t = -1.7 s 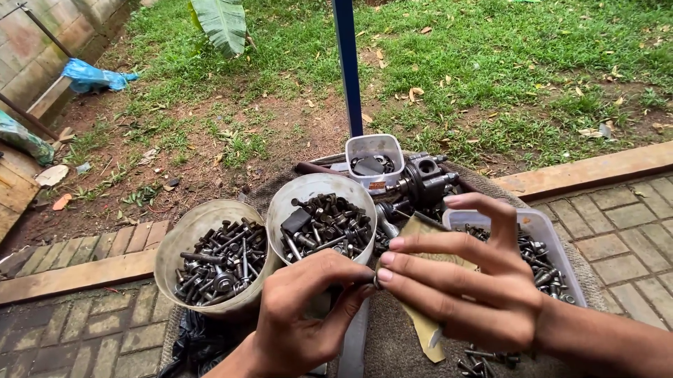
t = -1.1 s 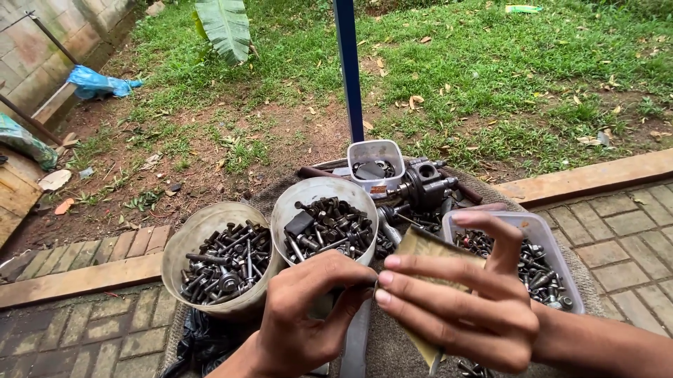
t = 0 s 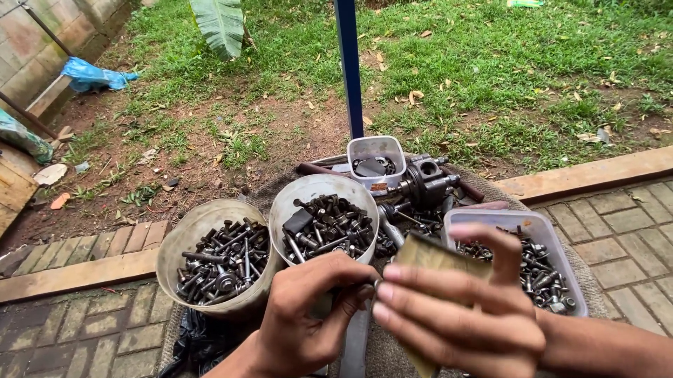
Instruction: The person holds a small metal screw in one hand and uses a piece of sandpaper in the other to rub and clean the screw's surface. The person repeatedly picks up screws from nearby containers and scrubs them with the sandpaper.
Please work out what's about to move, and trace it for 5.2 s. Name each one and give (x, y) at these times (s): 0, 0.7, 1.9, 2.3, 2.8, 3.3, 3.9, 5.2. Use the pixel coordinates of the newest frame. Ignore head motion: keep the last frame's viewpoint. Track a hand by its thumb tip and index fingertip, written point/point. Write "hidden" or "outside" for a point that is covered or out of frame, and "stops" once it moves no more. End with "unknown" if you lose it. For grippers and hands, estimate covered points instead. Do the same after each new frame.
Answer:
small metal screw: (375, 285) (377, 287) (378, 285) (378, 291) (372, 289) (376, 283) (373, 279) (457, 308)
folded yellow sandpaper sheet: (435, 291) (436, 292) (428, 288) (435, 272) (425, 282) (423, 293) (424, 274) hidden
left hand: (372, 289)/(376, 284) (371, 291)/(377, 284) (367, 288)/(373, 282) (367, 294)/(377, 290) (371, 294)/(375, 286) (374, 289)/(373, 281) (371, 281)/(371, 275) (451, 313)/(455, 312)
right hand: (410, 336)/(375, 320) (413, 334)/(377, 316) (406, 342)/(376, 325) (394, 295)/(379, 290) (402, 320)/(377, 312) (398, 322)/(376, 320) (393, 306)/(375, 300) (387, 264)/(387, 249)

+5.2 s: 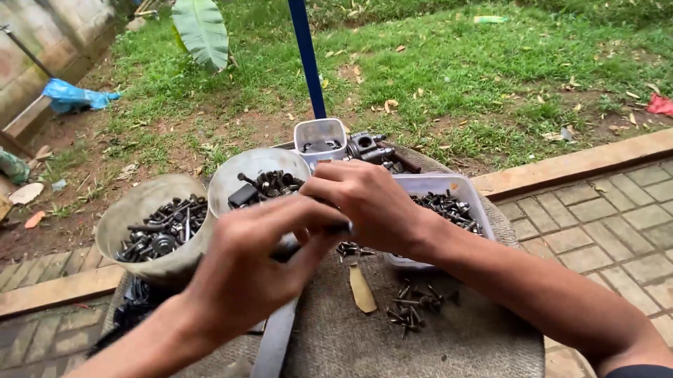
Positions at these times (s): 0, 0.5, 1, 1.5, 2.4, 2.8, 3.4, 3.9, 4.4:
small metal screw: (345, 228) (302, 238) (283, 241) (289, 249) (286, 249) (289, 252) (301, 259) (291, 256) (289, 251)
folded yellow sandpaper sheet: hidden (325, 209) (318, 231) (305, 218) (313, 228) (311, 234) (311, 238) (312, 241) (318, 243)
left hand: (342, 235)/(340, 229) (293, 240)/(302, 233) (278, 247)/(277, 239) (282, 252)/(282, 246) (277, 252)/(281, 246) (285, 253)/(283, 245) (299, 264)/(296, 256) (289, 258)/(282, 253) (285, 253)/(283, 245)
right hand: (311, 220)/(309, 204) (307, 212)/(300, 206) (307, 236)/(294, 228) (299, 234)/(284, 230) (302, 238)/(291, 232) (308, 248)/(292, 240) (298, 260)/(293, 246) (302, 251)/(291, 243) (301, 254)/(293, 243)

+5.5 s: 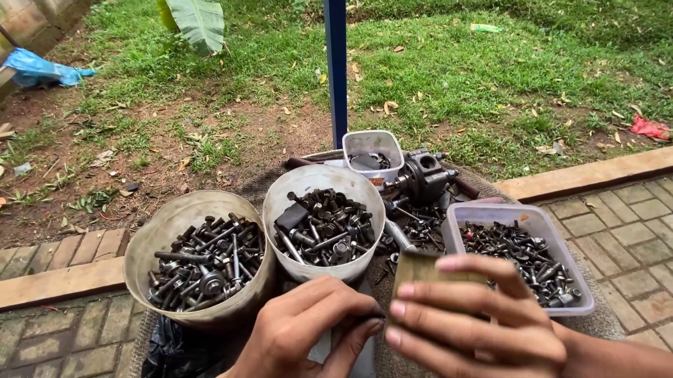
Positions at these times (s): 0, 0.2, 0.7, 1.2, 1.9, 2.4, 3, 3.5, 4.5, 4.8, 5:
small metal screw: (381, 318) (381, 318) (380, 316) (385, 317) (382, 311) (387, 311) (385, 315) (387, 314) (377, 300) (386, 306) (382, 304)
folded yellow sandpaper sheet: (436, 299) (433, 311) (437, 298) (452, 261) (438, 293) (444, 296) (431, 306) (435, 302) (431, 280) (441, 291) (429, 316)
right hand: (421, 353)/(388, 340) (409, 355)/(380, 350) (413, 332)/(385, 331) (431, 290)/(404, 275) (423, 340)/(386, 322) (441, 343)/(398, 325) (411, 347)/(386, 341) (406, 340)/(387, 339) (437, 333)/(384, 298) (440, 336)/(403, 298) (411, 354)/(382, 344)

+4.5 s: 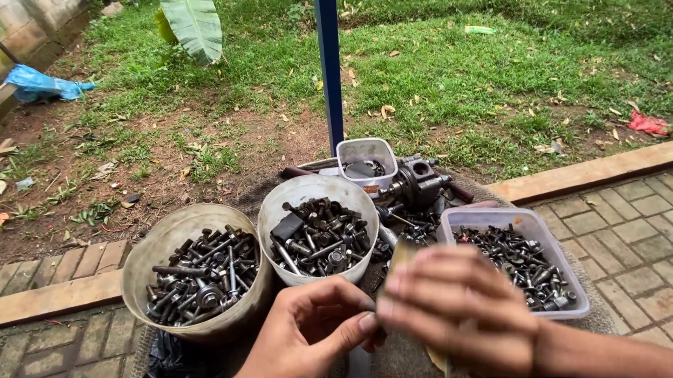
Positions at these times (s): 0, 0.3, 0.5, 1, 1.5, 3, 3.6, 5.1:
small metal screw: (375, 313) (384, 318) (380, 317) (374, 325) (376, 329) (374, 330) (380, 338) (384, 343)
folded yellow sandpaper sheet: (426, 294) (436, 305) (425, 329) (425, 325) (426, 327) (416, 316) (423, 323) (428, 326)
left hand: (376, 322)/(376, 322) (381, 325)/(378, 317) (377, 323)/(375, 316) (369, 327)/(370, 321) (370, 330)/(371, 321) (368, 329)/(370, 324) (374, 338)/(376, 330) (364, 339)/(380, 335)
right hand: (432, 348)/(381, 312) (435, 351)/(398, 313) (409, 368)/(380, 358) (402, 363)/(372, 358) (406, 368)/(376, 360) (410, 366)/(374, 350) (388, 370)/(390, 362) (407, 342)/(398, 331)

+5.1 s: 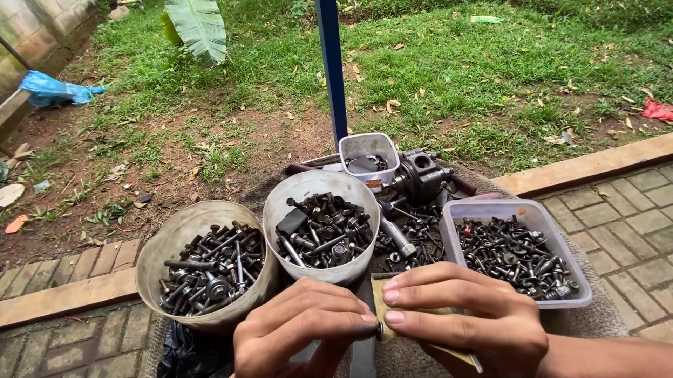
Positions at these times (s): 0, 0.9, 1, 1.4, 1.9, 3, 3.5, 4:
small metal screw: (377, 330) (378, 329) (379, 330) (379, 333) (372, 330) (373, 322) (373, 311) (375, 310)
folded yellow sandpaper sheet: (422, 314) (426, 309) (424, 314) (427, 320) (424, 306) (426, 299) (431, 293) (424, 301)
left hand: (358, 326)/(375, 322) (358, 331)/(377, 322) (357, 332)/(380, 326) (368, 333)/(375, 324) (370, 329)/(368, 323) (372, 325)/(370, 331) (363, 314)/(370, 315) (376, 321)/(375, 319)
right hand: (402, 330)/(393, 318) (432, 364)/(381, 340) (426, 372)/(386, 350) (406, 368)/(381, 365) (422, 364)/(378, 343) (420, 358)/(379, 331) (423, 314)/(397, 296) (417, 355)/(380, 325)

